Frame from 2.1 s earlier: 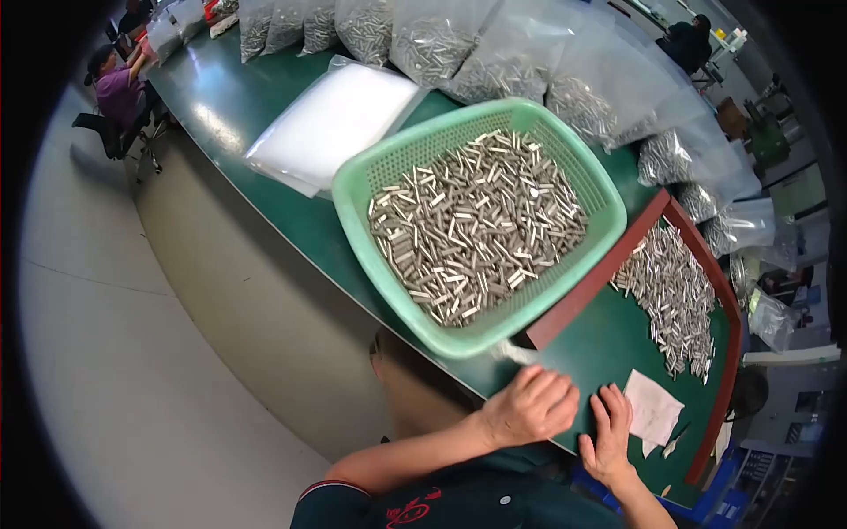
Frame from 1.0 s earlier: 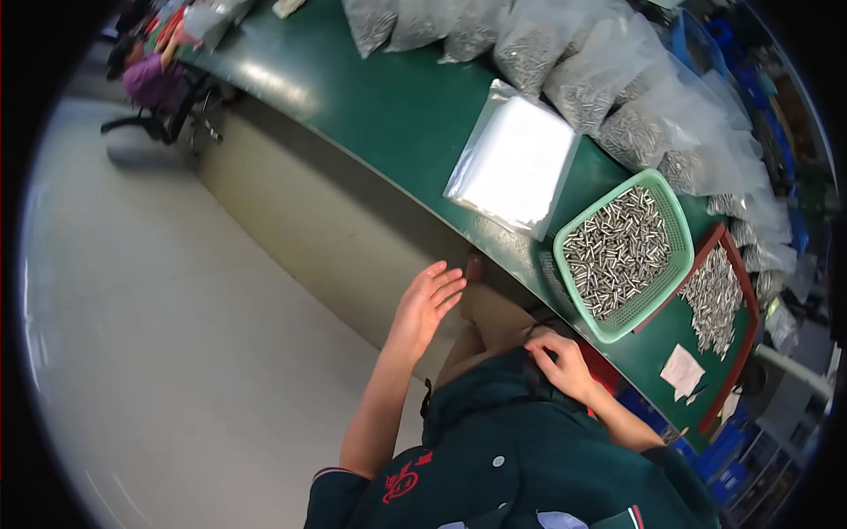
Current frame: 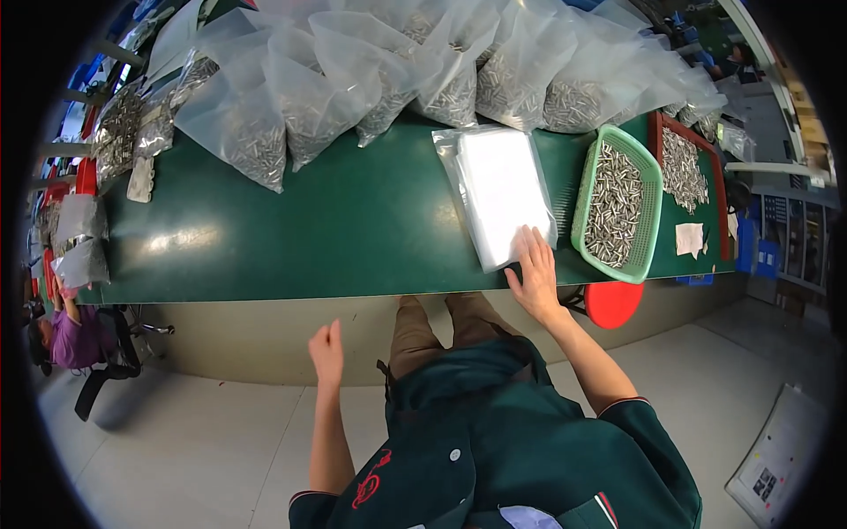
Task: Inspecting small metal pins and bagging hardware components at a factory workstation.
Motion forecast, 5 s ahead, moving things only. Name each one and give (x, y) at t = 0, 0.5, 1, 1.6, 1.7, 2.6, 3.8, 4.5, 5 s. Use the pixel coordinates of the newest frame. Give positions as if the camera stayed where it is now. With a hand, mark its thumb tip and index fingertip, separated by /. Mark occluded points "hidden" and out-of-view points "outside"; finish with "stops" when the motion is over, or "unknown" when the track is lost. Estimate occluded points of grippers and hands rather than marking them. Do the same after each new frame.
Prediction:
clear plastic bag: hidden hidden (572, 241) (463, 346) (430, 343) (379, 259) (379, 259) (305, 260) (295, 258)
clear plastic bag: hidden hidden hidden hidden hidden hidden (652, 341) (444, 293) (436, 318)
left hand: (333, 324)/(330, 342) (524, 296)/(516, 288) (548, 322)/(547, 302) (438, 361)/(433, 342) (367, 368)/(378, 341) (486, 293)/(452, 252) (506, 306)/(491, 283) (365, 305)/(326, 284) (338, 297)/(332, 304)
right hand: (511, 273)/(517, 235) (544, 278)/(539, 259) (584, 341)/(583, 332) (588, 368)/(587, 341) (565, 346)/(559, 326) (531, 292)/(530, 268) (650, 338)/(643, 338) (420, 291)/(417, 250) (427, 317)/(407, 308)

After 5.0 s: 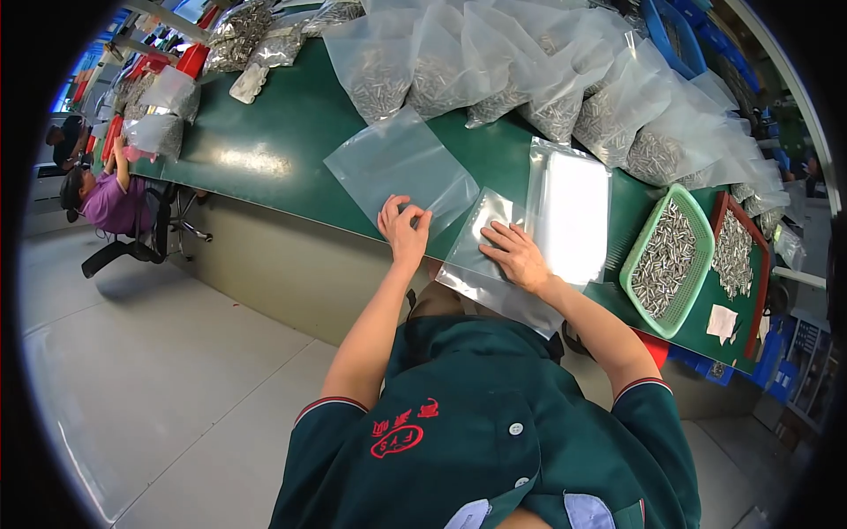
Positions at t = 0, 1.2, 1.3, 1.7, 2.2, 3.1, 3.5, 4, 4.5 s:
clear plastic bag: (401, 173) (401, 182) (395, 190) (376, 201) (376, 200) (378, 206) (372, 207) (371, 193) (360, 193)
clear plastic bag: (500, 264) (496, 252) (491, 251) (484, 241) (480, 247) (475, 247) (477, 243) (488, 243) (486, 253)
left hand: (425, 216)/(417, 220) (427, 220)/(420, 222) (426, 222)/(419, 225) (423, 236)/(416, 234) (419, 268)/(410, 246) (396, 253)/(400, 254) (409, 260)/(405, 255) (399, 254)/(399, 249) (385, 250)/(385, 247)
right hand: (492, 262)/(480, 246) (472, 260)/(467, 224) (467, 258)/(464, 219) (455, 255)/(451, 212) (441, 249)/(450, 207) (430, 238)/(449, 201) (434, 245)/(444, 201) (453, 273)/(435, 233) (455, 278)/(439, 259)

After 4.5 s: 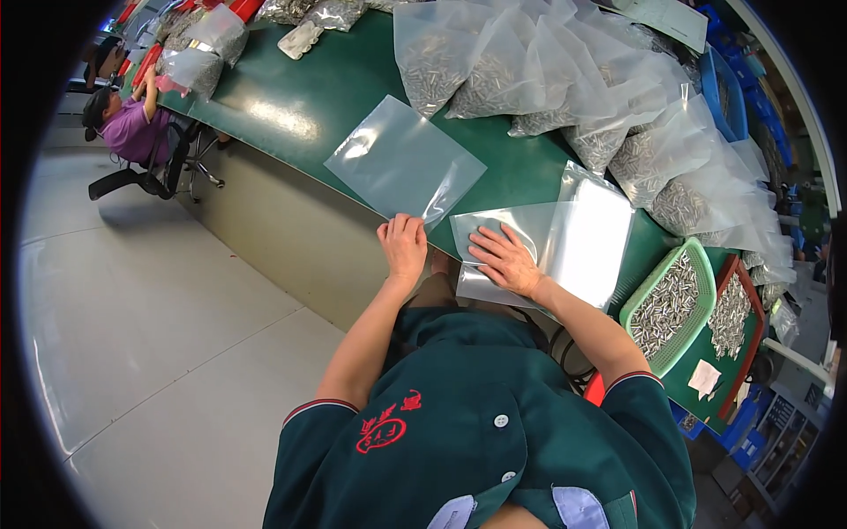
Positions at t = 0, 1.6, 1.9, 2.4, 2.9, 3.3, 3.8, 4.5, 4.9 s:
clear plastic bag: (404, 165) (405, 183) (392, 187) (390, 192) (388, 186) (375, 179) (381, 187) (381, 173) (365, 172)
clear plastic bag: (515, 254) (489, 229) (478, 242) (475, 236) (460, 228) (448, 221) (435, 227) (417, 206) (385, 204)
left hand: (416, 228)/(417, 225) (413, 236)/(412, 242) (416, 241)/(412, 242) (422, 242)/(423, 243) (413, 240)/(413, 240) (404, 234)/(407, 229) (377, 239)/(384, 235) (359, 220)/(406, 204) (313, 230)/(354, 210)
right hand: (479, 271)/(469, 249) (437, 227)/(454, 184) (430, 233)/(431, 198) (426, 227)/(420, 193) unknown

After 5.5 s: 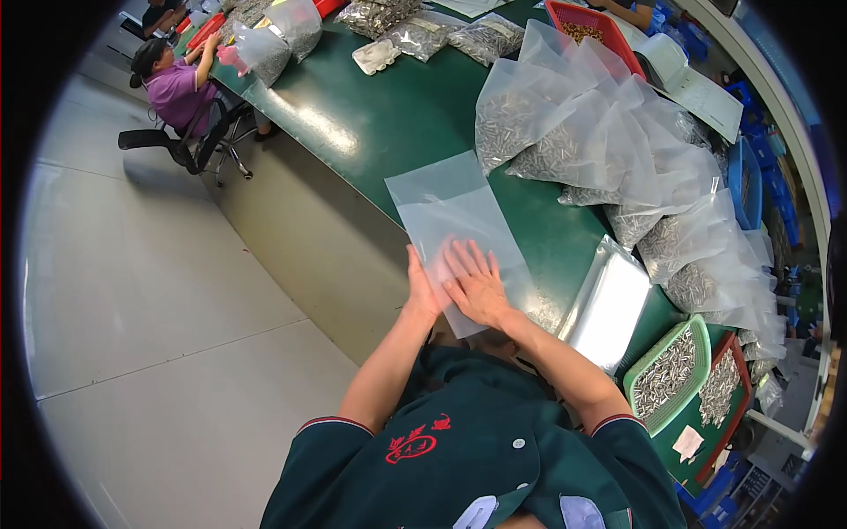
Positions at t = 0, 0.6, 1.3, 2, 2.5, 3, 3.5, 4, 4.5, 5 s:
clear plastic bag: (450, 230) (463, 273) (550, 261) (544, 250) (548, 257) (581, 286) (679, 401) (743, 441) (803, 409) (760, 339)
clear plastic bag: (466, 261) (468, 284) (550, 269) (543, 256) (547, 262) (579, 291) (677, 405) (741, 443) (802, 409) (759, 340)
green basket of metal pins: (667, 374) (667, 374) (667, 374) (667, 374) (667, 374) (667, 374) (667, 374) (667, 374) (667, 374) (678, 359)
left hand: (406, 246)/(447, 236) (438, 261)/(482, 254) (522, 240)/(564, 260) (510, 241)/(548, 261) (518, 273)/(512, 262) (524, 313)/(551, 279) (646, 398)/(670, 383) (727, 435)/(724, 437) (782, 388)/(785, 383) (742, 333)/(737, 326)
right hand: (446, 287)/(446, 254) (442, 301)/(447, 269) (511, 322)/(524, 286) (530, 310)/(533, 306) (539, 314)/(548, 313) (556, 329)/(559, 325) (677, 417)/(683, 415) (724, 472)/(731, 467) (764, 444)/(776, 446) (743, 377)/(752, 373)

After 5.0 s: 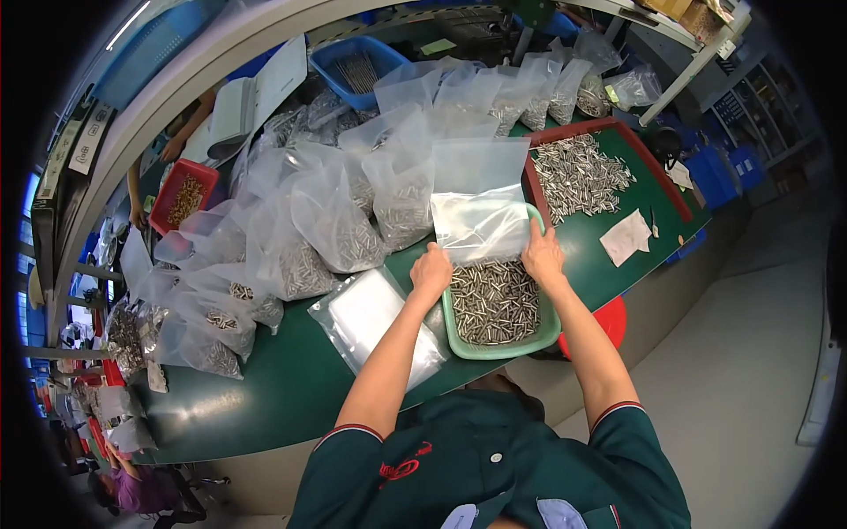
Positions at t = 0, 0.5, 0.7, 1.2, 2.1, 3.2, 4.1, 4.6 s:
clear plastic bag: (480, 201) (495, 247) (498, 265) (499, 260) (541, 230) (556, 222) (500, 178) (461, 197)
clear plastic bag: (480, 205) (495, 251) (498, 269) (499, 263) (541, 233) (557, 224) (501, 179) (461, 198)
green basket of metal pins: (496, 283) (506, 325) (506, 340) (502, 335) (503, 314) (504, 303) (488, 305) (488, 315)
left hand: (443, 251)/(432, 255) (463, 305)/(452, 311) (463, 326)/(453, 329) (464, 307)/(456, 311) (503, 260)/(500, 267) (533, 241)/(524, 241) (468, 194)/(459, 172) (430, 218)/(426, 220)
right hand: (526, 245)/(533, 222) (547, 292)/(548, 264) (548, 306)/(550, 283) (550, 286)/(552, 290) (582, 249)/(584, 258) (588, 244)/(591, 249) (537, 186)/(541, 195) (490, 195)/(497, 202)

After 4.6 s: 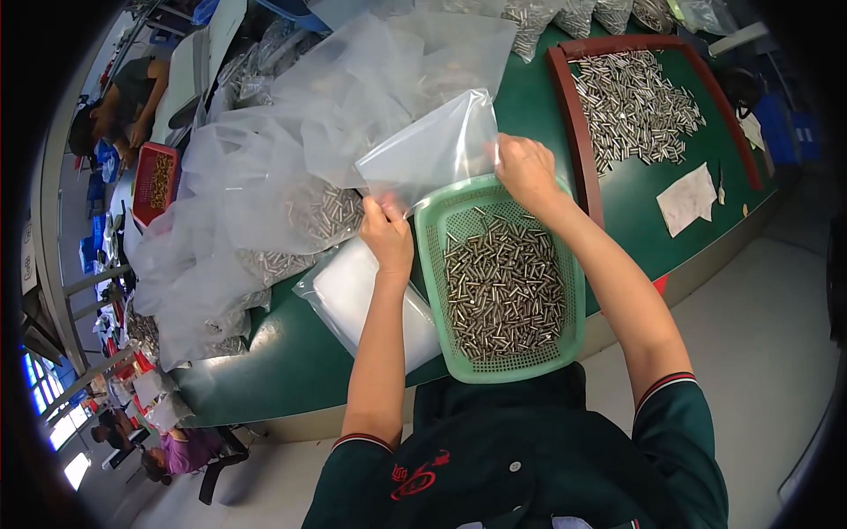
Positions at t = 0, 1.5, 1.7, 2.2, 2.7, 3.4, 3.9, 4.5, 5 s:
clear plastic bag: (434, 152) (432, 172) (441, 183) (417, 190) (421, 206) (414, 222) (427, 243) (414, 258) (415, 265)
clear plastic bag: (435, 155) (433, 175) (442, 186) (418, 192) (422, 208) (415, 224) (428, 246) (415, 260) (416, 267)
green basket of metal pins: (499, 278) (494, 303) (496, 307) (488, 304) (495, 320) (491, 330) (491, 331) (470, 337) (480, 352)
left hand: (383, 196)/(379, 199) (381, 223)/(382, 217) (393, 233)/(397, 229) (396, 225)/(357, 226) (400, 244)/(359, 240) (376, 270)/(356, 262) (411, 294)/(402, 280) (417, 315)/(399, 286) (436, 350)/(419, 302)
right hand: (489, 144)/(502, 154) (496, 170)/(509, 182) (505, 178)/(517, 189) (486, 178)/(500, 186) (489, 200)/(494, 191) (482, 212)/(483, 192) (488, 231)/(487, 222) (484, 253)/(475, 238) (467, 266)/(477, 249)

